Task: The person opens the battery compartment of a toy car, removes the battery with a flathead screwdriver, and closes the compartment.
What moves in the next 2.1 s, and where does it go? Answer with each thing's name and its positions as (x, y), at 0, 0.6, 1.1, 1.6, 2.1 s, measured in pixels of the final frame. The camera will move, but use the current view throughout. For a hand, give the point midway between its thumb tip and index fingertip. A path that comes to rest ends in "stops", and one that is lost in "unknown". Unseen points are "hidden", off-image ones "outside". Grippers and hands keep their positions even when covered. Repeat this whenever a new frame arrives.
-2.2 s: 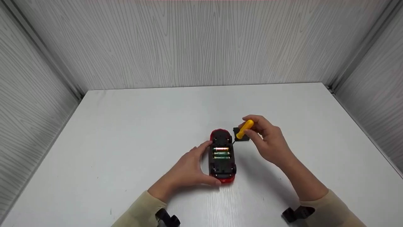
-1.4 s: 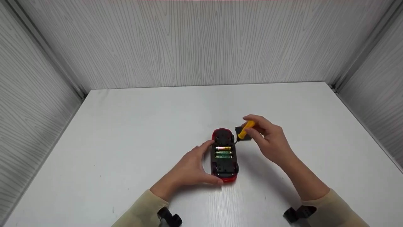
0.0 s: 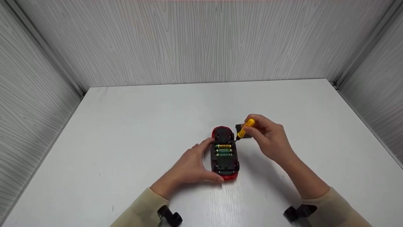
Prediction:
right hand: (242, 123) (244, 121) (247, 119) (251, 117) (246, 121)

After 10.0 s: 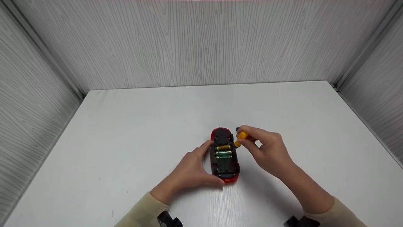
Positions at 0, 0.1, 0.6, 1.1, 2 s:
yellow-handled screwdriver: (240, 140) (240, 140) (243, 138) (249, 133) (253, 132)
right hand: (235, 135) (235, 134) (239, 131) (249, 123) (255, 120)

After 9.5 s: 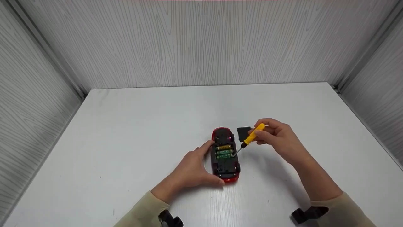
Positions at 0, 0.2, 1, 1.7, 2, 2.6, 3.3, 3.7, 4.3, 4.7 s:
yellow-handled screwdriver: hidden (251, 137) (259, 130) (270, 119) (274, 113) (278, 115) (275, 120) (273, 121) (272, 124) (272, 125)

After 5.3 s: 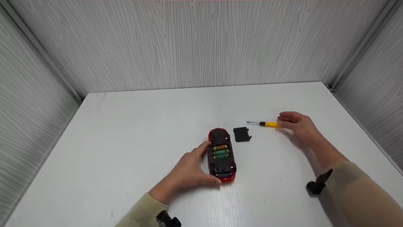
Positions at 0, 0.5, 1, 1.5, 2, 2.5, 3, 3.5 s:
left hand: (214, 157) (214, 157) (214, 158) (214, 173) (215, 182) (212, 182) unknown
right hand: (275, 115) (272, 112) (246, 125) (232, 136) (230, 140) (231, 140) (235, 142) (239, 147)

